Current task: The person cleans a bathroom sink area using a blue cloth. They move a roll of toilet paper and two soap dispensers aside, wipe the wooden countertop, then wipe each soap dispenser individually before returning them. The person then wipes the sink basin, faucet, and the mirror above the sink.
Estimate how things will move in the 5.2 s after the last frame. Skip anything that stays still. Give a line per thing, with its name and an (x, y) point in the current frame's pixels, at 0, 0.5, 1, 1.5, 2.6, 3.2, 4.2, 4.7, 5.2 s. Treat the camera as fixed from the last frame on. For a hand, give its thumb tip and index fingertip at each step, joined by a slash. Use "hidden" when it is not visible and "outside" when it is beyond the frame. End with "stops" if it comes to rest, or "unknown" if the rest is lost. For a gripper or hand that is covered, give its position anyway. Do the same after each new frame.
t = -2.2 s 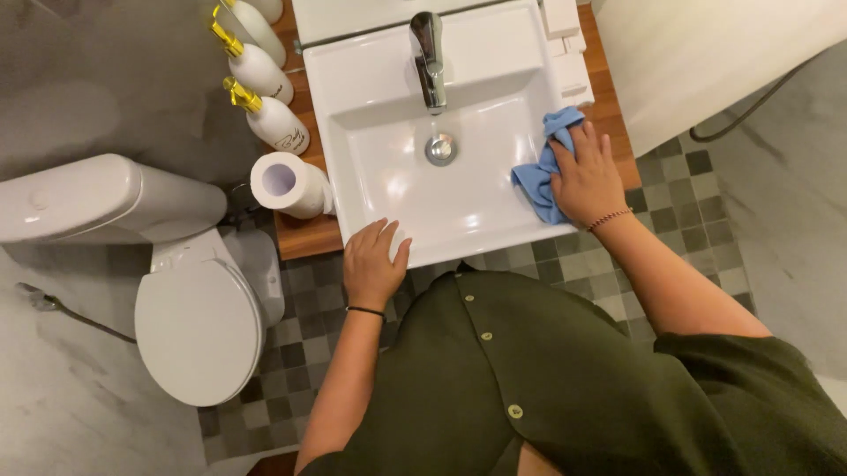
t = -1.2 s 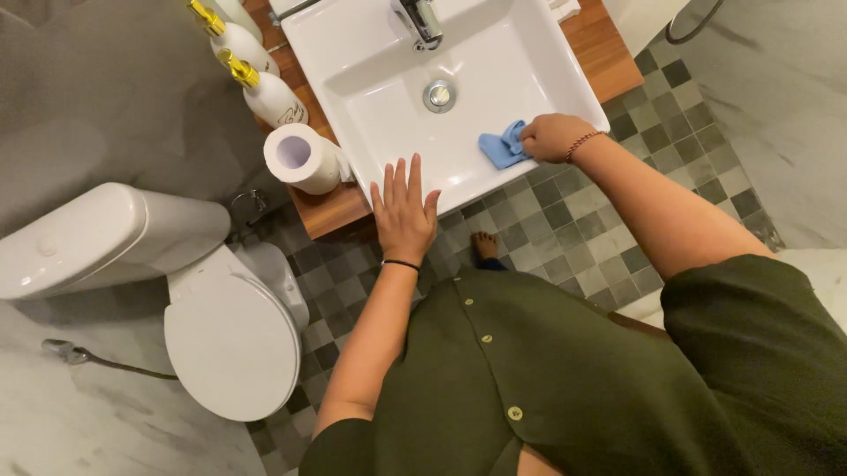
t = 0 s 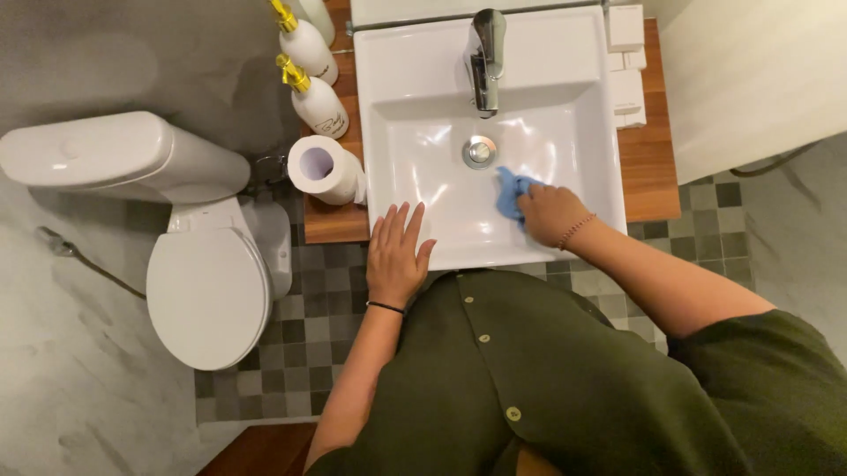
blue cleaning cloth: (516, 196) (394, 133) (453, 244) (426, 110) (433, 85) (541, 39) (573, 54) (577, 51) (588, 111)
left hand: (435, 241)/(420, 206) (438, 253)/(419, 209) (444, 259)/(439, 209) (420, 135)/(428, 99) (463, 123)/(451, 109) (567, 63)/(556, 42) (589, 85)/(585, 53) (584, 82)/(588, 52) (588, 139)/(591, 110)
right hand: (526, 211)/(525, 205) (412, 158)/(399, 143) (459, 242)/(449, 236) (552, 220)/(571, 182) (548, 243)/(550, 227) (548, 239)/(552, 225) (552, 239)/(556, 226) (549, 245)/(553, 229) (548, 245)/(551, 232)

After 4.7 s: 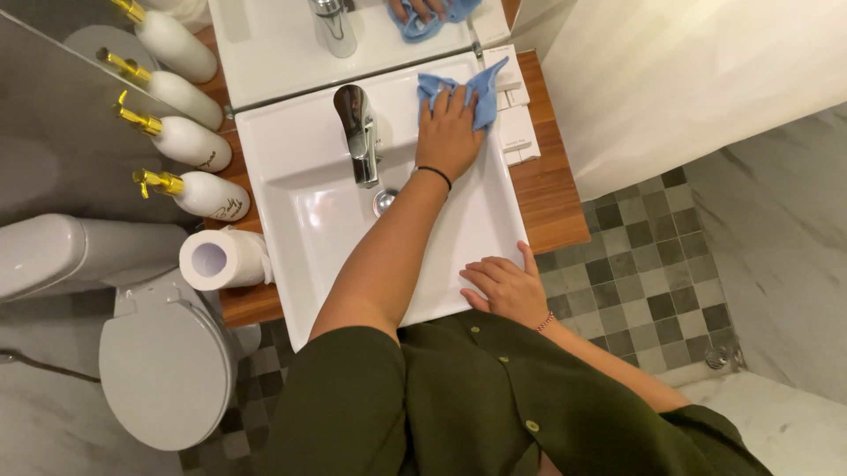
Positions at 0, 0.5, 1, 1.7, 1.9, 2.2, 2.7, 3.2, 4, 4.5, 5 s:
blue cleaning cloth: (462, 95) (485, 151) (454, 241) (340, 251) (379, 272) (299, 178) (288, 163) (279, 161) (325, 151) (376, 188) (378, 283)
left hand: (475, 123)/(473, 94) (490, 177)/(488, 149) (448, 288)/(433, 247) (308, 321)/(296, 294) (324, 319)/(315, 291) (342, 323)/(344, 301) (328, 329)/(338, 312) (331, 327)/(340, 312) (332, 333)/(337, 314) (325, 333)/(334, 301) (329, 330)/(328, 314)
right hand: (464, 293)/(467, 275) (464, 292)/(466, 277) (481, 251)/(446, 221) (329, 296)/(305, 270) (380, 298)/(356, 292) (303, 207)/(275, 190) (263, 186)/(263, 151) (265, 188)/(256, 158) (338, 183)/(318, 164) (358, 183)/(361, 155) (373, 320)/(358, 311)

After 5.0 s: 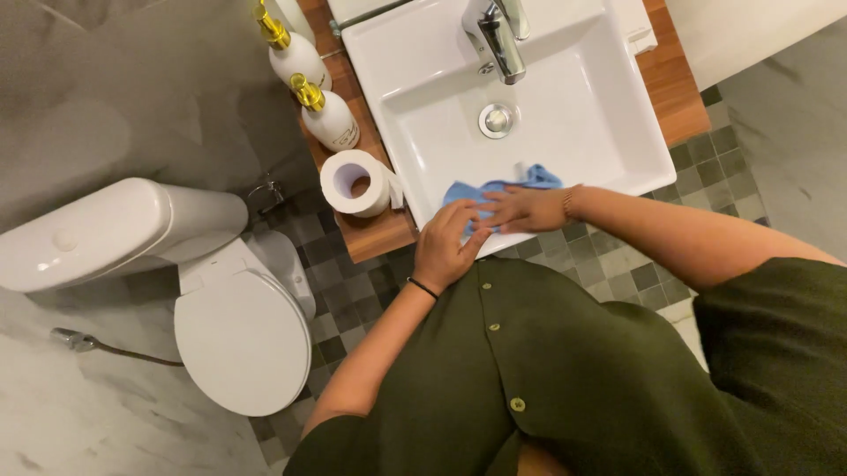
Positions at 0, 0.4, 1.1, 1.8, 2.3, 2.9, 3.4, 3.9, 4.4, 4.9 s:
blue cleaning cloth: (500, 196) (502, 149) (574, 71) (530, 211) outside outside outside outside outside outside
left hand: (493, 231)/(481, 219) (495, 230)/(480, 224) (493, 230)/(480, 223) (492, 224)/(478, 216) (488, 217)/(474, 203) (488, 213)/(471, 201) (489, 207)/(471, 197) (486, 205)/(471, 197) (490, 198)/(480, 188) (533, 84)/(511, 53)
right hand: (502, 233)/(479, 228) (499, 195)/(480, 166) (544, 111)/(556, 71) (555, 224)/(537, 204) (590, 35)/outside (580, 21)/outside (540, 10)/outside (524, 19)/outside (530, 29)/outside outside

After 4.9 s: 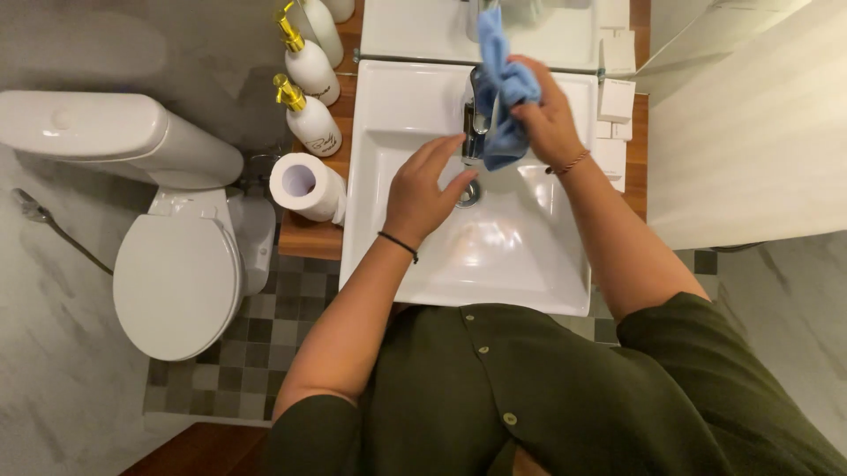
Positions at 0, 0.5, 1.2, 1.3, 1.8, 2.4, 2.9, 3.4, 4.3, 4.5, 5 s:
blue cleaning cloth: (503, 93) (491, 107) (542, 129) (547, 151) (409, 120) (386, 108) (403, 106) (423, 106) (486, 151) (428, 142) (387, 128)
left hand: (471, 173)/(462, 141) (482, 162)/(479, 141) (450, 225)/(445, 204) (465, 241)/(454, 204) (421, 146)/(412, 96) (403, 100)/(385, 65) (431, 105)/(420, 66) (452, 109)/(442, 69) (491, 164)/(502, 132) (442, 143)/(438, 113) (406, 129)/(390, 93)
right hand: (518, 108)/(505, 70) (506, 110)/(497, 74) (556, 138)/(551, 107) (556, 162)/(553, 139) (536, 247)/(533, 215) (528, 257)/(523, 235) stops

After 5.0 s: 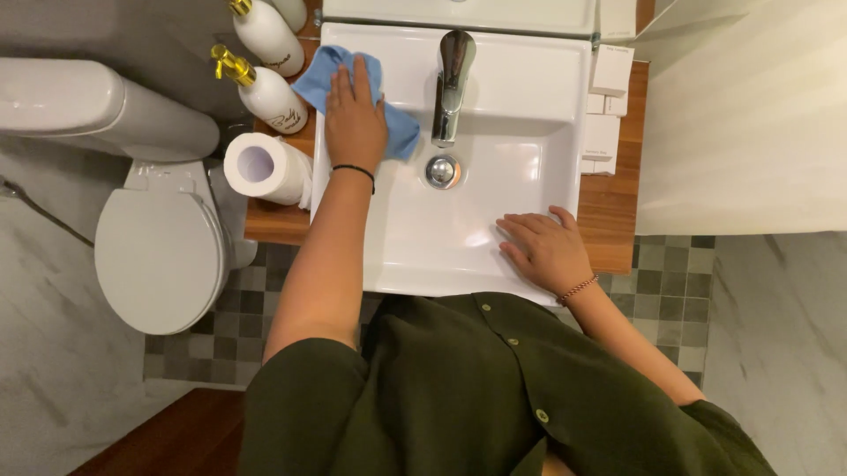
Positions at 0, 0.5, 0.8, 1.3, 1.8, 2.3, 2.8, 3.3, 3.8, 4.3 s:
blue cleaning cloth: (356, 100) (433, 249) (357, 276) (347, 177) (521, 244) (405, 167) (498, 172) (525, 172) (517, 236) (513, 242)
left hand: (378, 102)/(358, 61) (425, 247)/(424, 205) (290, 259)/(286, 222) (283, 262)/(286, 221) (371, 266)/(367, 218) (368, 269)/(364, 218) (369, 268)/(364, 221) stops
right hand: (505, 245)/(501, 225) (426, 235)/(431, 196) (338, 260)/(335, 218) (339, 168)/(345, 132) (509, 262)/(498, 224) (395, 186)/(387, 149) (479, 172)/(486, 140) (510, 177)/(524, 149) (506, 221)/(525, 212) (498, 246)/(509, 209)

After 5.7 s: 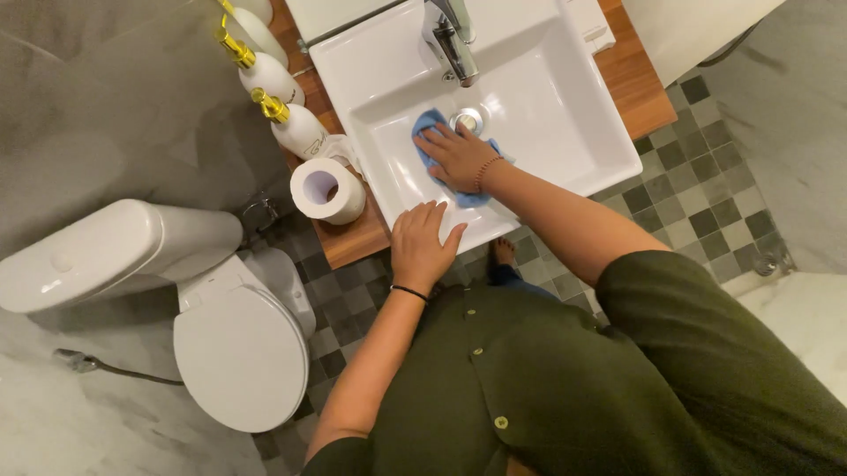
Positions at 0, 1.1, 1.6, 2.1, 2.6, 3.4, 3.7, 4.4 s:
blue cleaning cloth: (450, 156) (498, 182) (600, 154) outside (550, 25) (502, 26) (496, 56) (505, 47)
right hand: (432, 168)/(419, 139) (479, 199)/(466, 173) (570, 173)/(577, 169) (502, 14)/outside (518, 47)/outside (471, 45)/(467, 5) (456, 89)/(444, 78) (498, 49)/(475, 36)

